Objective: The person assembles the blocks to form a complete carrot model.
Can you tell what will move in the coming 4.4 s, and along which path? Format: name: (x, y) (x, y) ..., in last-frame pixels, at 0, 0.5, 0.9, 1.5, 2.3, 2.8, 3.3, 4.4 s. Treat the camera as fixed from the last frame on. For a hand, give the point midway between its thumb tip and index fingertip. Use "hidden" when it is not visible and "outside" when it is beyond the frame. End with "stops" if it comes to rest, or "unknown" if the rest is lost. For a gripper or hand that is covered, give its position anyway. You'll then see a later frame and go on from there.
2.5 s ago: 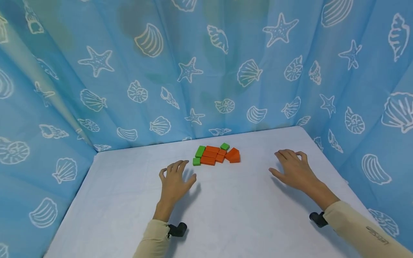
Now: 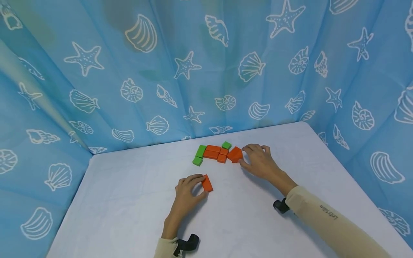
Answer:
orange rectangular block: (234, 153) (234, 153) (232, 152) (233, 152) (228, 168) (221, 179) (217, 185) (215, 187)
right hand: (243, 155) (238, 153) (235, 153) (234, 151) (230, 166) (223, 178) (219, 183) (216, 181)

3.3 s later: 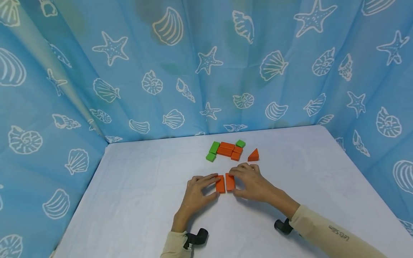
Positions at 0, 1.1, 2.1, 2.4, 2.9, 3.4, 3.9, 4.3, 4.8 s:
orange rectangular block: (225, 151) (225, 151) (224, 151) (222, 155) (222, 154) (223, 157) (230, 156) (237, 164) (239, 175)
right hand: (232, 180) (230, 179) (231, 154) (229, 157) (224, 154) (225, 156) (232, 156) (240, 165) (241, 175)

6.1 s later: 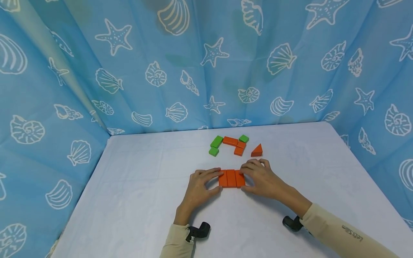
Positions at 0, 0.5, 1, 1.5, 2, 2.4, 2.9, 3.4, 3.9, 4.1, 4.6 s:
orange square block: (239, 151) (239, 151) (239, 151) (237, 155) (237, 158) (236, 171) (231, 185) (230, 189) stops
right hand: (242, 179) (243, 171) (246, 152) (241, 155) (240, 159) (238, 172) (236, 185) (233, 188) (234, 190) (234, 189) (241, 158)

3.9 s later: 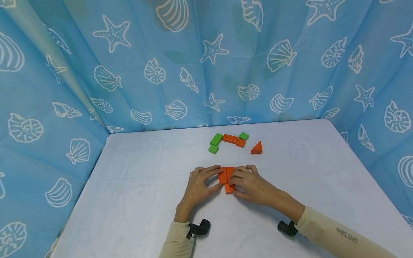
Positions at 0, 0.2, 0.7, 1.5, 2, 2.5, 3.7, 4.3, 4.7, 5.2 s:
orange square block: (241, 143) (241, 143) (241, 143) (241, 143) (242, 147) (242, 157) (240, 187) stops
right hand: (234, 187) (234, 186) (241, 155) (243, 145) (244, 148) (246, 158) (244, 186) (242, 188) (242, 185) (256, 147)

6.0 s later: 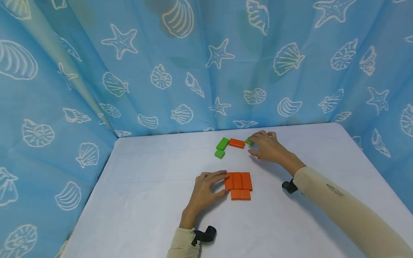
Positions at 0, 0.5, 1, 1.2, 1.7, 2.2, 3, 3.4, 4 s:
orange rectangular block: (237, 143) (236, 143) (239, 145) (242, 150) (246, 167) (246, 185) (242, 204) stops
right hand: (250, 146) (241, 143) (244, 146) (247, 151) (251, 167) (251, 185) (246, 202) (247, 203) (253, 184)

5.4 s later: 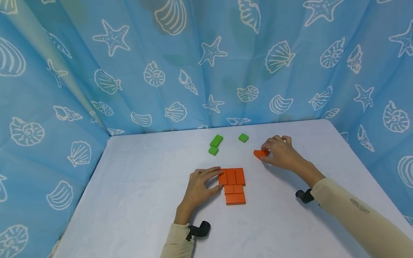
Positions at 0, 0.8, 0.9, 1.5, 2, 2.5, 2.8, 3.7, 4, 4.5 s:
orange triangular block: (261, 154) (254, 170) (253, 173) (243, 189) (238, 203) (236, 206) stops
right hand: (263, 155) (257, 169) (255, 172) (246, 188) (242, 201) (240, 206) (241, 205) (234, 163) (230, 149) (223, 140)

